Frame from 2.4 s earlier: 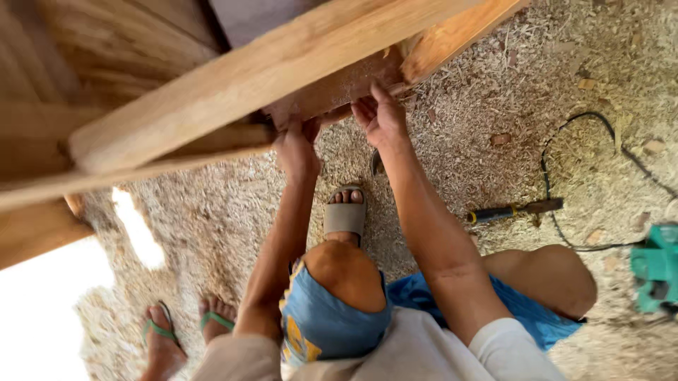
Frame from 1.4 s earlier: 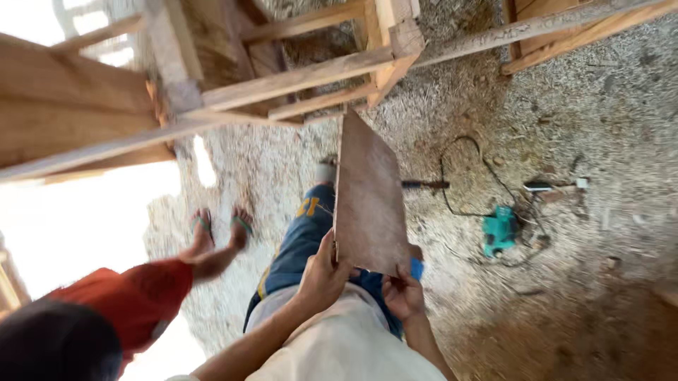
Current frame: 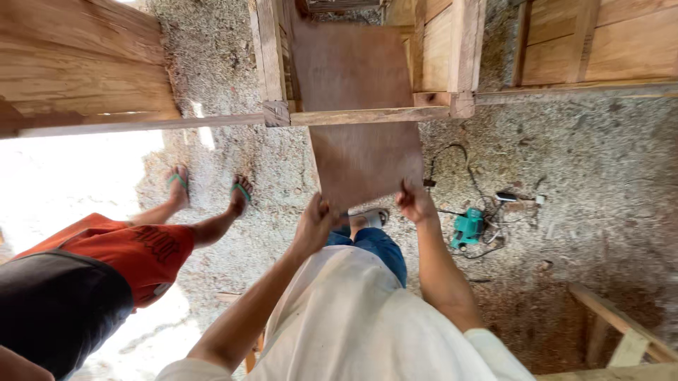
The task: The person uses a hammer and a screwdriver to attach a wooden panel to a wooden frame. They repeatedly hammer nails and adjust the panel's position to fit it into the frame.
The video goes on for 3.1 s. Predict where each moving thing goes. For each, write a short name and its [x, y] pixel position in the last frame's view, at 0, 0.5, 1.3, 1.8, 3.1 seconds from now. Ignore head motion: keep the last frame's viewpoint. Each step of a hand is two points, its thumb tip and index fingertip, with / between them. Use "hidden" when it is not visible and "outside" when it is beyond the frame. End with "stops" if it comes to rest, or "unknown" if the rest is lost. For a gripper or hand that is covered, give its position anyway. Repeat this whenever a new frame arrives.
reddish-brown plywood panel: [358, 103] [349, 33] [360, 27] [356, 37] [353, 47]
left hand: [336, 210]/[336, 198] [321, 116]/[323, 115] [343, 111]/[331, 86] [339, 124]/[332, 107] [315, 84]/[325, 93]
right hand: [403, 169]/[398, 170] [396, 86]/[391, 91] [393, 87]/[386, 89] [396, 85]/[391, 84] [384, 68]/[382, 74]

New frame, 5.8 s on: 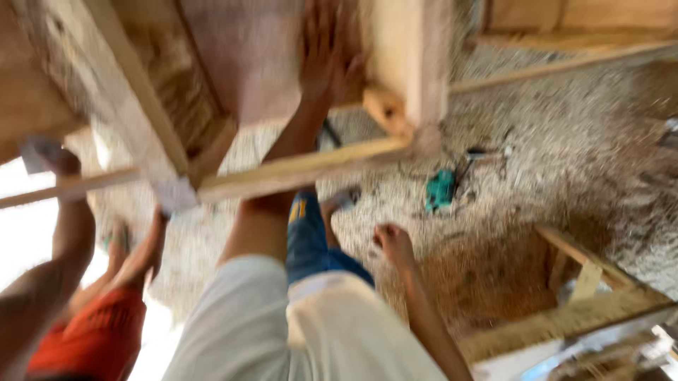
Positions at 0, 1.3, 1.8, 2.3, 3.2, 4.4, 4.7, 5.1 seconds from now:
reddish-brown plywood panel: [273, 44] hidden hidden hidden hidden hidden [276, 65] [276, 65]
right hand: [369, 214]/[367, 224] [365, 209]/[365, 219] [362, 203]/[363, 214] [371, 220]/[369, 227] [413, 302]/[411, 304] [396, 327]/[395, 320] [380, 314]/[376, 317] [358, 295]/[352, 297]

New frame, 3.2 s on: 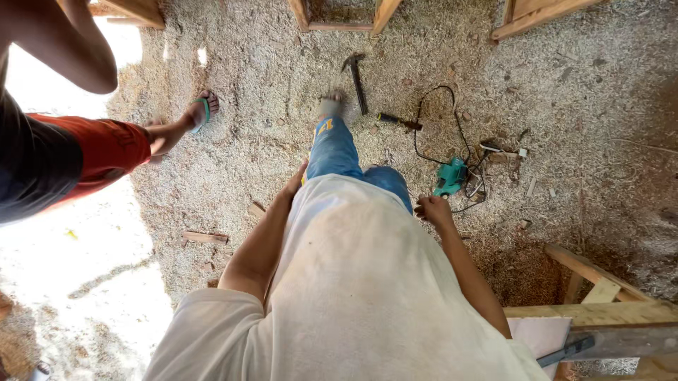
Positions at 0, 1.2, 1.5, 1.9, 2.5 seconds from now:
left hand: [313, 146]/[334, 158] [358, 74]/[343, 33] outside outside outside
right hand: [412, 185]/[409, 195] [391, 214]/[390, 218] [378, 190]/[372, 203] [361, 159]/[353, 170] [362, 154]/[356, 162]

